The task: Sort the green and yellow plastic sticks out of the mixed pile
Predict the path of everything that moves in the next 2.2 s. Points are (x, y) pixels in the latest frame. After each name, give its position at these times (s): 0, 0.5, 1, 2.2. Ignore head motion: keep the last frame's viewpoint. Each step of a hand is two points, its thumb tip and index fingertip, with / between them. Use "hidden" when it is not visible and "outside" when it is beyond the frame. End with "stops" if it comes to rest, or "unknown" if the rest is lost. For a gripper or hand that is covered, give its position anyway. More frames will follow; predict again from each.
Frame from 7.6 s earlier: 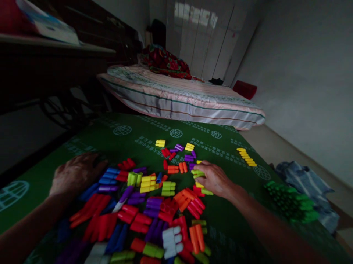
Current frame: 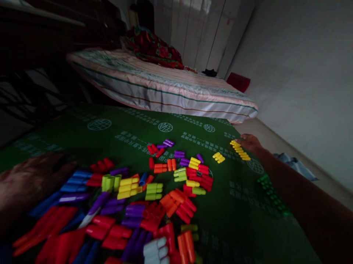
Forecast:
yellow double stick block: (192, 183) (192, 183) (192, 183) (207, 180)
right hand: (235, 140)/(238, 139) (218, 163)/(218, 157) (219, 165)/(218, 159) (210, 184)/(206, 183)

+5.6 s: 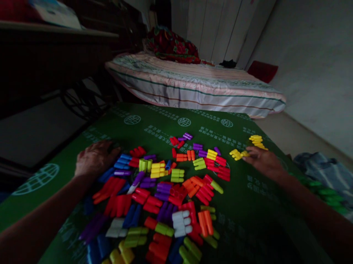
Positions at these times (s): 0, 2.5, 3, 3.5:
yellow double stick block: (244, 154) (234, 163) stops
right hand: (245, 157)/(245, 150) (244, 180)/(239, 179) (244, 181)/(242, 175) (243, 181)/(242, 176)

